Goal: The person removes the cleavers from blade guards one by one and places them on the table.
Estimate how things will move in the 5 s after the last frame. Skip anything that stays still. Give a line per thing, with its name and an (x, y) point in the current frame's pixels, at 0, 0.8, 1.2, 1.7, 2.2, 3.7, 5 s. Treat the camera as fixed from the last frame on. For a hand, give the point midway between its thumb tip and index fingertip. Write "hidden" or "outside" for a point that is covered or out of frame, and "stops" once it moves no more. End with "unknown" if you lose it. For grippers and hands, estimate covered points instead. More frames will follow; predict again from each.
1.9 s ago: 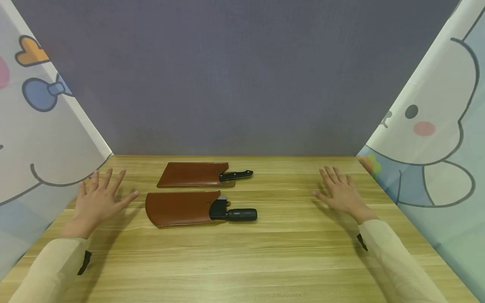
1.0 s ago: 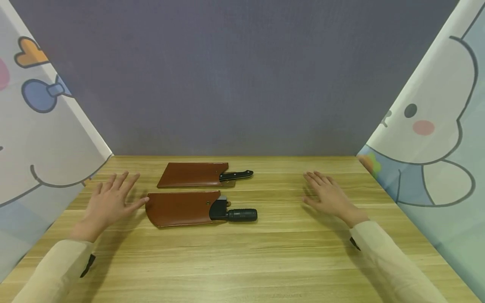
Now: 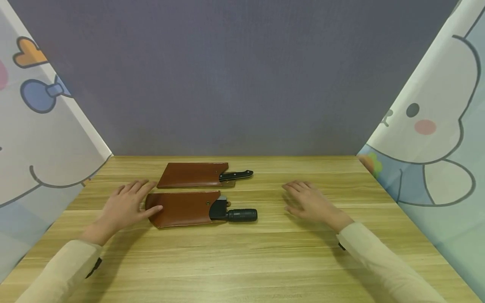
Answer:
left hand: (153, 198) (169, 204) (178, 209) (185, 212) (189, 215) stops
right hand: (285, 199) (269, 208) (257, 213) (241, 218) (231, 221) stops

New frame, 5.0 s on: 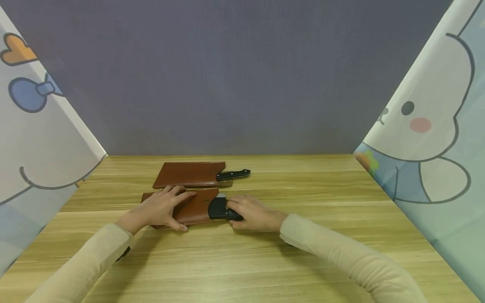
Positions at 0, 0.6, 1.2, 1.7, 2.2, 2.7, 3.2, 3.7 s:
black-bladed cleaver: (217, 208) (220, 207) (222, 207) (222, 207) (225, 207) (227, 207) (230, 207) (232, 207)
right hand: (226, 221) (230, 220) (233, 221) (234, 221) (236, 222) (239, 221) (241, 221) (244, 222)

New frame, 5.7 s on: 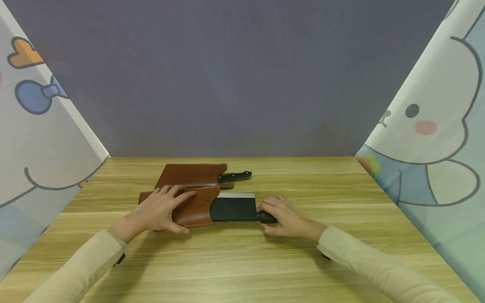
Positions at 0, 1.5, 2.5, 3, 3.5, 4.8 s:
black-bladed cleaver: (245, 208) (253, 209) (258, 209) (261, 210) (265, 209) (285, 208)
right hand: (259, 223) (269, 224) (275, 224) (278, 225) (283, 224) (305, 223)

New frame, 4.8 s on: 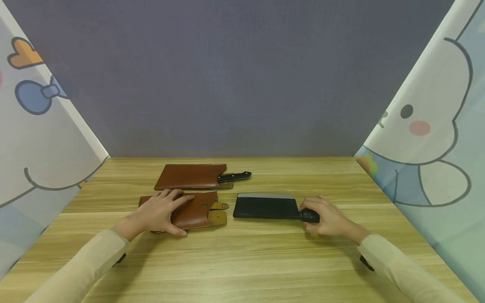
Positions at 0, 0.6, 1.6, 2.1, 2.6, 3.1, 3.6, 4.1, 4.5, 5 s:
right hand: (304, 223) (308, 225) (308, 223) (307, 223) (306, 223) (305, 219) (296, 206) (280, 197) (267, 191) (251, 183)

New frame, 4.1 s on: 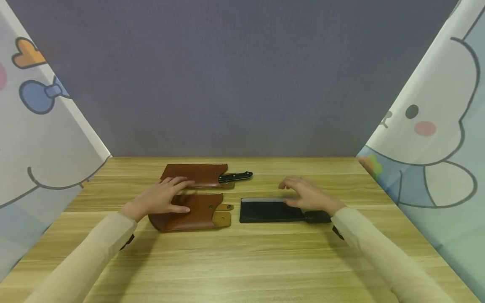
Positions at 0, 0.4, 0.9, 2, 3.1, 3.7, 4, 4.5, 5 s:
left hand: (188, 199) (188, 192) (191, 185) (197, 176) (198, 180) (200, 179) unknown
right hand: (282, 197) (268, 191) (252, 183) (234, 177) (232, 179) stops

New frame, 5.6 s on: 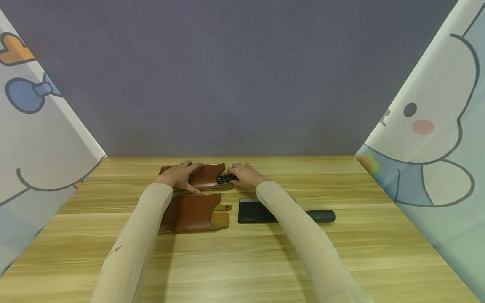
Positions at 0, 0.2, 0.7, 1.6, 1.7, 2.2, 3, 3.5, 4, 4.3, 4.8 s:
right hand: (226, 182) (226, 182) (224, 181) (224, 180) (224, 180) (226, 180) (229, 180) (232, 180) (235, 180) (236, 181) (239, 181)

